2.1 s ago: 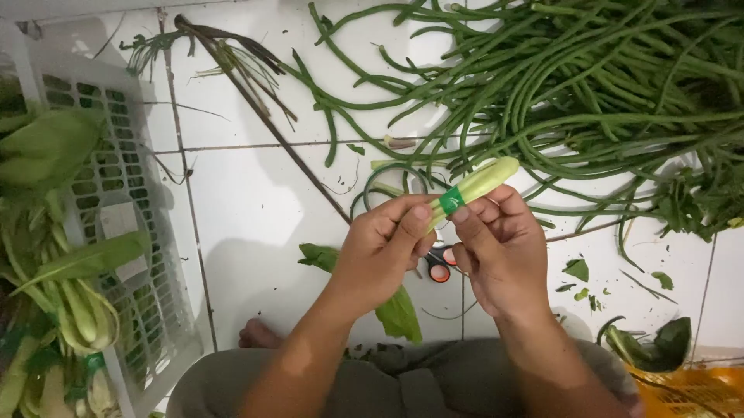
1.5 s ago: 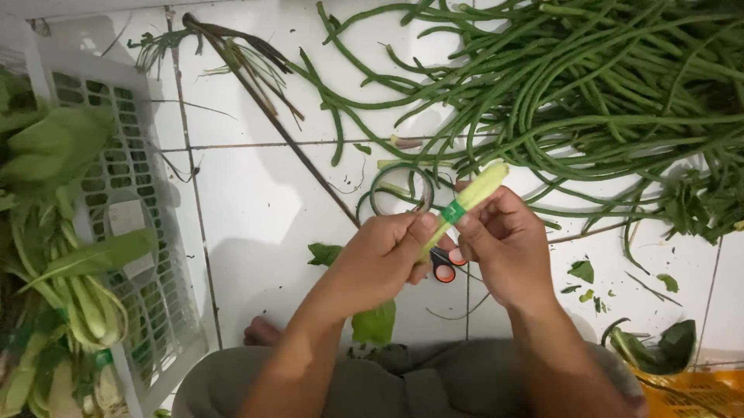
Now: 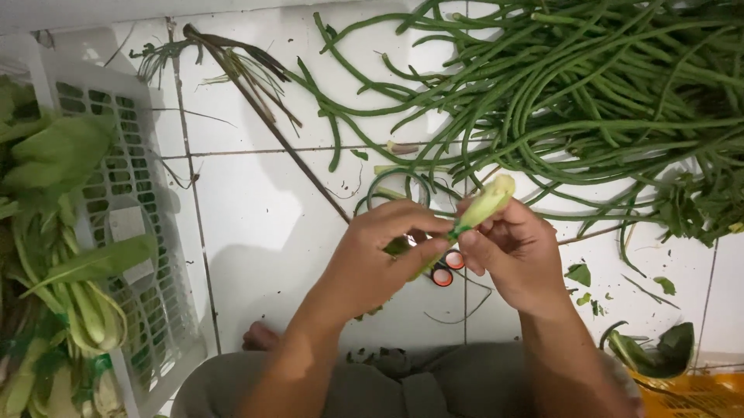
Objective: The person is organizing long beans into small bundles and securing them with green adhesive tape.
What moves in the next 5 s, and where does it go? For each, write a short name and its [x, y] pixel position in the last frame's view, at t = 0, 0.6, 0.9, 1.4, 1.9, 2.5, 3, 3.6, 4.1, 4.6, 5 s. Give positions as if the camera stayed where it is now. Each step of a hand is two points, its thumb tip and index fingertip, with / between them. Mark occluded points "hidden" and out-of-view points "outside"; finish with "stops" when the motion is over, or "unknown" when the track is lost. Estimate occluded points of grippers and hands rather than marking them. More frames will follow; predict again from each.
taped bundle of leafy greens: [456, 230] [460, 204] [422, 198] [415, 139] [409, 119] hidden outside outside stops
roll of green tape: [399, 195] [399, 195] [399, 195] [399, 195] [399, 195] [399, 195] [399, 195] [399, 195] [385, 198] [336, 261] [336, 261]
left hand: [444, 243]/[451, 228] [440, 227]/[448, 240] [422, 215]/[426, 216] [346, 178]/[344, 170] [435, 106]/[443, 130] [6, 183]/[68, 174] outside [145, 308]/[85, 283] [260, 317]/[249, 294] [258, 313]/[255, 296] [260, 314]/[257, 303]
right hand: [465, 234]/[467, 221] [462, 241]/[481, 239] [458, 242]/[472, 228] [446, 213]/[437, 189] [571, 176]/[569, 161] [557, 165]/[561, 156] [519, 163]/[515, 147] [460, 215]/[437, 196] [414, 217]/[400, 209] [417, 284]/[399, 273] [418, 319]/[408, 292]

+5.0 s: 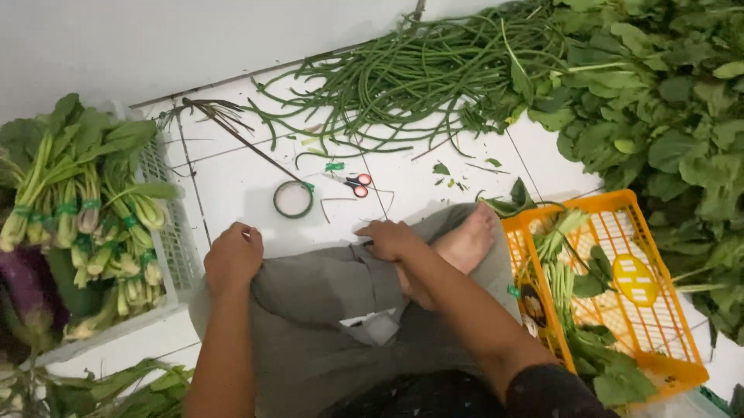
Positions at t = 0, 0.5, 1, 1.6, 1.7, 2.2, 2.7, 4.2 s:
left hand: [251, 232]/[249, 237] [237, 239]/[237, 242] [238, 237]/[237, 238] [239, 237]/[239, 241] [241, 235]/[241, 239] [266, 162]/[269, 162] [293, 132]/[296, 132] [245, 139]/[265, 145]
right hand: [368, 246]/[360, 235] [341, 240]/[344, 241] [337, 241]/[340, 239] [332, 244]/[333, 245] [338, 251]/[338, 250] [353, 246]/[346, 249] [377, 130]/[389, 141] [367, 148]/[368, 148]

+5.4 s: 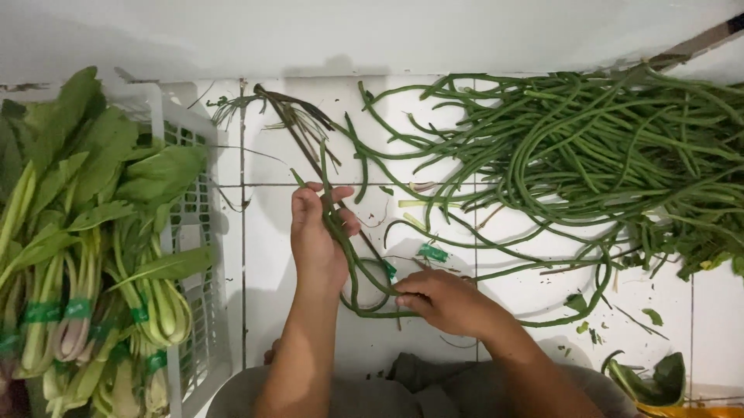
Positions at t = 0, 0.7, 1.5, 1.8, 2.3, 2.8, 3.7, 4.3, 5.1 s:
roll of green tape: [366, 284] [366, 284] [366, 284] [366, 284] [366, 284] [366, 284] [366, 284] [370, 302] [419, 265]
small bunch of long beans: [378, 304] [326, 293] [362, 290] [363, 295] [379, 297] [365, 297] [361, 272] [354, 262] [363, 263]
left hand: [296, 189]/[315, 191] [113, 245]/[112, 233] [230, 191]/[255, 184] [275, 190]/[301, 185] [369, 203]/[387, 200] [272, 207]/[298, 224] [228, 204]/[252, 210] [225, 202]/[239, 191] [353, 227]/[354, 185]
right hand: [404, 296]/[389, 295] [420, 337]/[434, 332] [449, 250]/[444, 233] [446, 245]/[439, 234] [411, 267]/[400, 254] [367, 343]/[367, 283] [486, 279]/[492, 246] [396, 314]/[386, 317] [447, 303]/[444, 299]

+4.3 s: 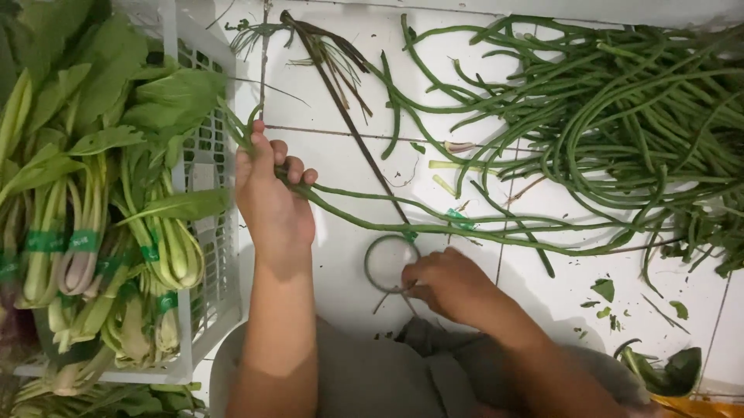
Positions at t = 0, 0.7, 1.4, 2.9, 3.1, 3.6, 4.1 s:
roll of green tape: [392, 264] [461, 233] [492, 224] [482, 220] [480, 221] [476, 237] [477, 209]
small bunch of long beans: [389, 221] [407, 224] stops
left hand: [250, 134]/[265, 124] [399, 180]/[400, 132] [496, 277]/[487, 173] [486, 255]/[506, 208] [484, 257]/[505, 204] [490, 253]/[483, 228] [496, 238]/[475, 229]
right hand: [417, 280]/[406, 282] [487, 278]/[484, 274] [506, 274]/[498, 238] [498, 253]/[489, 246] [500, 260]/[490, 249] [516, 259]/[492, 232] [511, 226]/[516, 216]

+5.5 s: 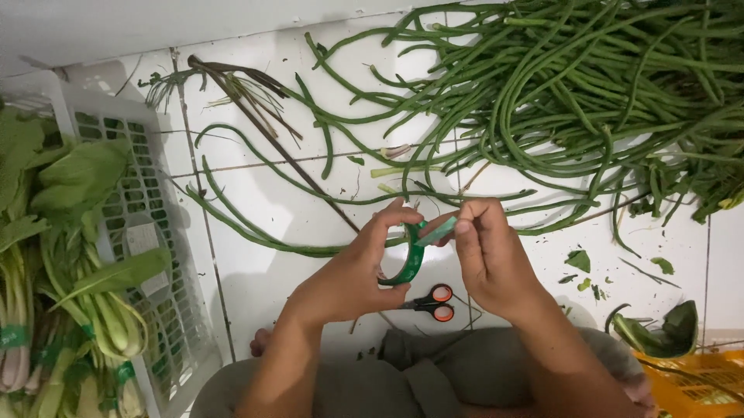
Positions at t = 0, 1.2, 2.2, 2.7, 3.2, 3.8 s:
roll of green tape: [395, 252] [367, 209] [318, 224] [329, 216] [375, 252] [363, 242]
black and orange scissors: [427, 303] [420, 303] [389, 279] [431, 267] [429, 256] [421, 259]
left hand: [406, 287]/[415, 219] [350, 197]/[355, 198] [304, 195]/[313, 194] [324, 209]/[330, 206] [384, 234]/[387, 235] [379, 225]/[386, 229]
right hand: [467, 221]/[459, 230] [439, 292]/[429, 276] [405, 280]/[395, 266] [449, 290]/[432, 246] [443, 276]/[431, 230] [432, 272]/[420, 250]

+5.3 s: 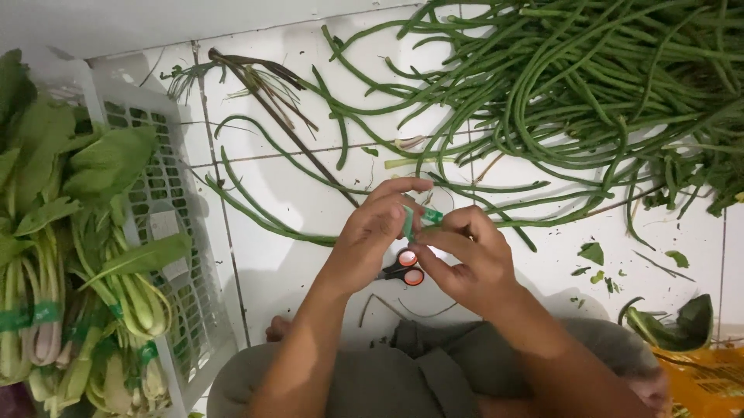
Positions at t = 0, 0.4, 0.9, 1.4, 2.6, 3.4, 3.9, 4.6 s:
roll of green tape: [395, 230] [390, 239] [460, 304] [460, 298] stops
small bunch of long beans: [325, 240] [325, 240] [325, 240] [368, 237] [413, 248] [359, 249] [356, 288] [437, 198]
cut strip of green tape: [409, 223] [428, 241] [550, 207] [533, 188] [483, 188] [412, 206] [383, 242] [595, 142]
left hand: [401, 207]/[421, 233] [403, 222]/[413, 212] [472, 308]/[471, 297] [276, 208]/[238, 201] [303, 173]/[302, 157] [284, 177]/[310, 168] [245, 207]/[282, 220] [324, 157]/[345, 194]
right hand: [417, 239]/[416, 236] [450, 247]/[451, 250] [558, 216]/[571, 217] [545, 198]/[556, 199] [495, 196]/[492, 200] [421, 217]/[419, 212] [398, 247]/[393, 247] [606, 163]/[623, 148]

